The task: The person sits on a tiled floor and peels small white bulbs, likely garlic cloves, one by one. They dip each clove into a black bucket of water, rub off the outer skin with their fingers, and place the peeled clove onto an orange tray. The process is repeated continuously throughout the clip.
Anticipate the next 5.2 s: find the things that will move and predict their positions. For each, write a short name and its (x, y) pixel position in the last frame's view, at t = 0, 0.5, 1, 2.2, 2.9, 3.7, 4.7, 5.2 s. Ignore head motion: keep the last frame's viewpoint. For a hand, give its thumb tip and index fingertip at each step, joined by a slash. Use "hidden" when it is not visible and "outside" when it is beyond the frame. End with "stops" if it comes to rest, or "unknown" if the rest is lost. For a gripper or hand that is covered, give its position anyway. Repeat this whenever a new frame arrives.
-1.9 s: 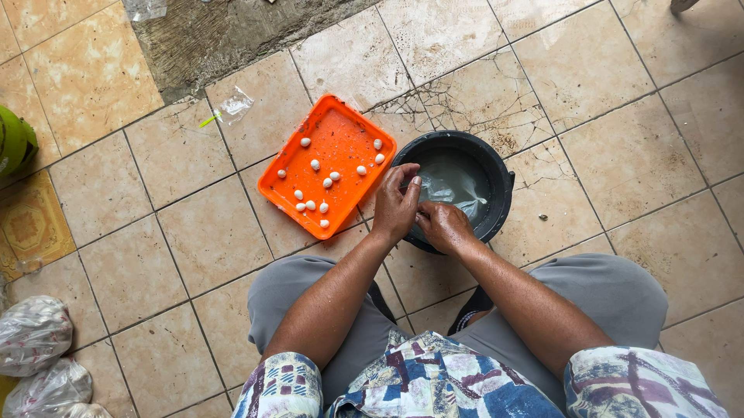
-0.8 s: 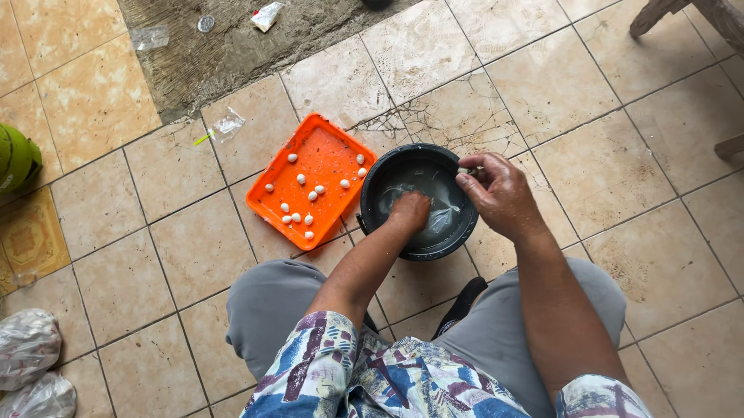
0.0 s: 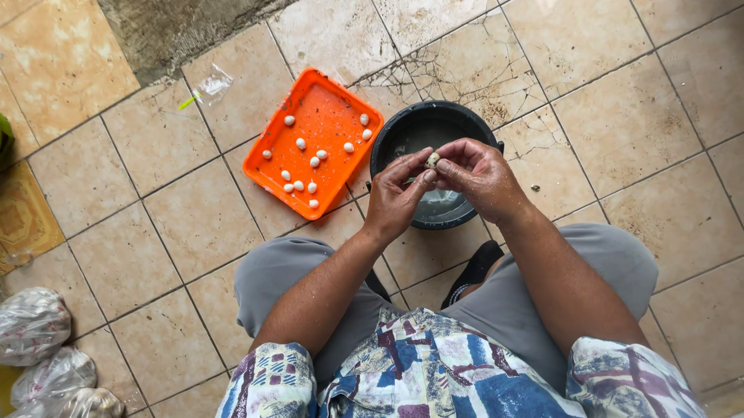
small quail egg: (432, 160) (435, 166) (427, 161) (440, 175) (431, 166) stops
left hand: (431, 173)/(432, 152) (436, 177)/(435, 158) (418, 169)/(429, 152) (434, 180)/(444, 164) (432, 177)/(432, 161) (435, 183)/(434, 170) (422, 169)/(431, 157) (433, 180)/(435, 165)
right hand: (441, 162)/(436, 156) (443, 165)/(446, 156) (464, 153)/(461, 147) (452, 166)/(450, 164) (443, 170)/(443, 163) (449, 167)/(448, 165) (446, 165)/(447, 160) (447, 164)/(443, 160)

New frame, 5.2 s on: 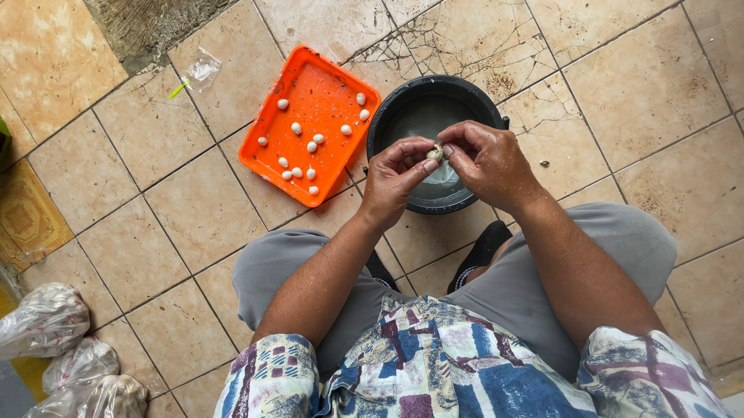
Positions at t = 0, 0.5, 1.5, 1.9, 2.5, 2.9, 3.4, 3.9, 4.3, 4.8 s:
left hand: (433, 164)/(434, 148) (421, 156)/(428, 142) (415, 149)/(425, 140) (412, 146)/(426, 140) (434, 162)/(428, 134) (438, 167)/(426, 140) (439, 172)/(437, 142) (433, 170)/(434, 143) (435, 175)/(437, 146) (436, 168)/(432, 141)
right hand: (447, 147)/(443, 142) (452, 142)/(449, 134) (444, 144)/(442, 136) (441, 152)/(438, 141) (459, 135)/(451, 131) (440, 151)/(435, 146) (463, 138)/(452, 135) (444, 151)/(439, 149) stops

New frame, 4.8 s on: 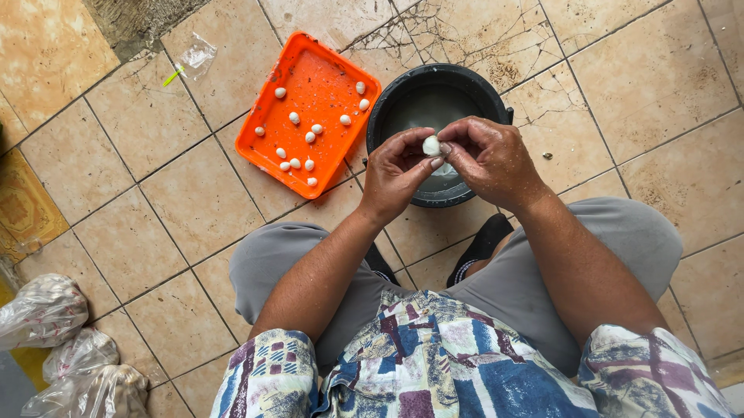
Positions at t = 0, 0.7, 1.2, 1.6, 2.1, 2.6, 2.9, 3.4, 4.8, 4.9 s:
small quail egg: (431, 145) (436, 146) (430, 149) (427, 144) (432, 149) (410, 139) (321, 117) hidden (303, 124) (303, 124)
left hand: (438, 161)/(433, 133) (432, 155)/(439, 129) (426, 149)/(437, 133) (420, 143)/(435, 127) (430, 149)/(433, 140) (397, 132)/(418, 118) (298, 89)/(322, 91) (303, 95)/(306, 105) (400, 135)/(406, 132) (403, 133)/(408, 130)
right hand: (446, 146)/(443, 140) (451, 141)/(450, 135) (452, 141)/(450, 133) (478, 117)/(468, 118) (444, 142)/(441, 135) (471, 125)/(465, 120) (437, 163)/(426, 160) (435, 153)/(430, 148) (413, 174)/(415, 161) (413, 183)/(416, 172)

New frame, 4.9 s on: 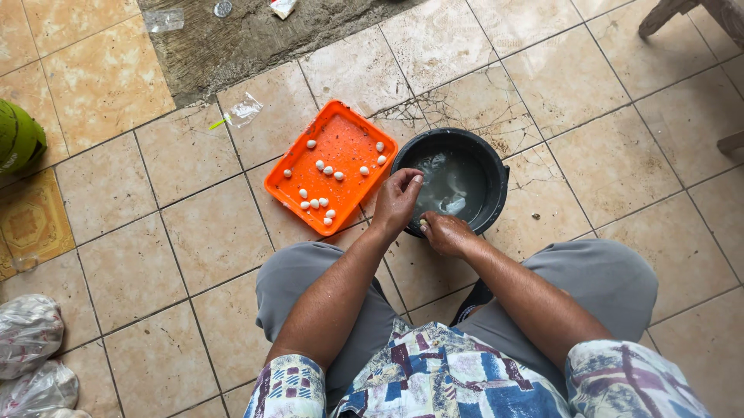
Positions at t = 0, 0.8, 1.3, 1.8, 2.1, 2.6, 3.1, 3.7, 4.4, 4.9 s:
small quail egg: (423, 224) (417, 224) (419, 217) (421, 210) (420, 207) (420, 201) (419, 195) (453, 175) (450, 178) (451, 182)
left hand: (420, 177)/(423, 177) (418, 177)/(422, 177) (419, 176)/(422, 177) (420, 179)/(424, 178) (423, 177)/(426, 175) (415, 172)/(416, 171) (416, 172)/(417, 168) (447, 182)/(448, 171) (447, 189)/(448, 169) (450, 193)/(448, 177)
right hand: (422, 226)/(424, 218) (417, 221)/(416, 216) (415, 218)/(415, 210) (413, 217)/(417, 210) (412, 219)/(410, 210) (416, 224)/(411, 215) (422, 198)/(416, 182) (455, 181)/(452, 170) (456, 178)/(454, 175) (460, 180)/(458, 173)

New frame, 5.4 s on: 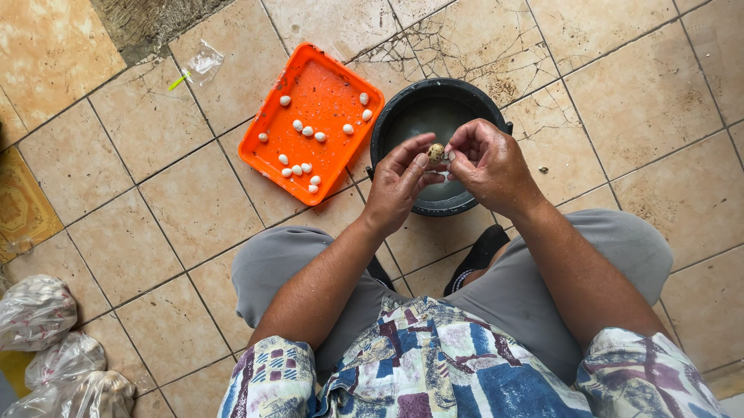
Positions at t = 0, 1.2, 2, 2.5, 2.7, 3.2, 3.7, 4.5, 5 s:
left hand: (422, 156)/(438, 144) (434, 164)/(439, 153) (422, 152)/(426, 137) (377, 133)/(381, 124) (372, 135)/(378, 127) (388, 134)/(395, 129) (399, 134)/(408, 131) (435, 164)/(437, 150) (442, 173)/(437, 153)
right hand: (449, 152)/(452, 145) (451, 152)/(449, 143) (455, 147)/(448, 147) (427, 166)/(415, 158) (422, 160)/(420, 157) (435, 173)/(435, 174) (418, 166)/(413, 159) (449, 159)/(449, 142) (449, 156)/(448, 146)

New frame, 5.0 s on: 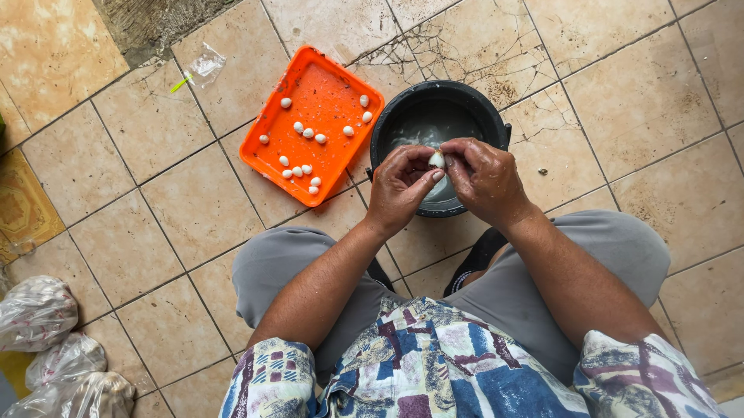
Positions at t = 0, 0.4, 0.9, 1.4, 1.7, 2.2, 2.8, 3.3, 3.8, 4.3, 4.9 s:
orange plastic tray: (312, 127) (312, 127) (312, 127) (312, 127) (312, 127) (312, 127) (312, 127) (312, 127) (312, 127) (316, 127) (211, 123)
small quail egg: (437, 160) (436, 160) (437, 159) (425, 153) (430, 153) (434, 162) (429, 152) (436, 156) (362, 150) (301, 146) hidden
left hand: (441, 174)/(437, 155) (441, 174)/(435, 155) (426, 166)/(436, 149) (420, 161)/(425, 143) (435, 166)/(430, 146) (434, 172)/(434, 153) (419, 153)/(430, 135) (425, 154)/(444, 145) (335, 123)/(308, 108) (294, 169)/(299, 178) (213, 176)/(224, 182)
right hand: (448, 157)/(447, 148) (448, 157)/(447, 146) (465, 151)/(460, 146) (469, 141)/(463, 141) (442, 153)/(440, 148) (447, 152)/(444, 146) (473, 130)/(462, 130) (449, 151)/(445, 146) (451, 164)/(445, 160) (440, 174)/(440, 161) (466, 169)/(462, 156)

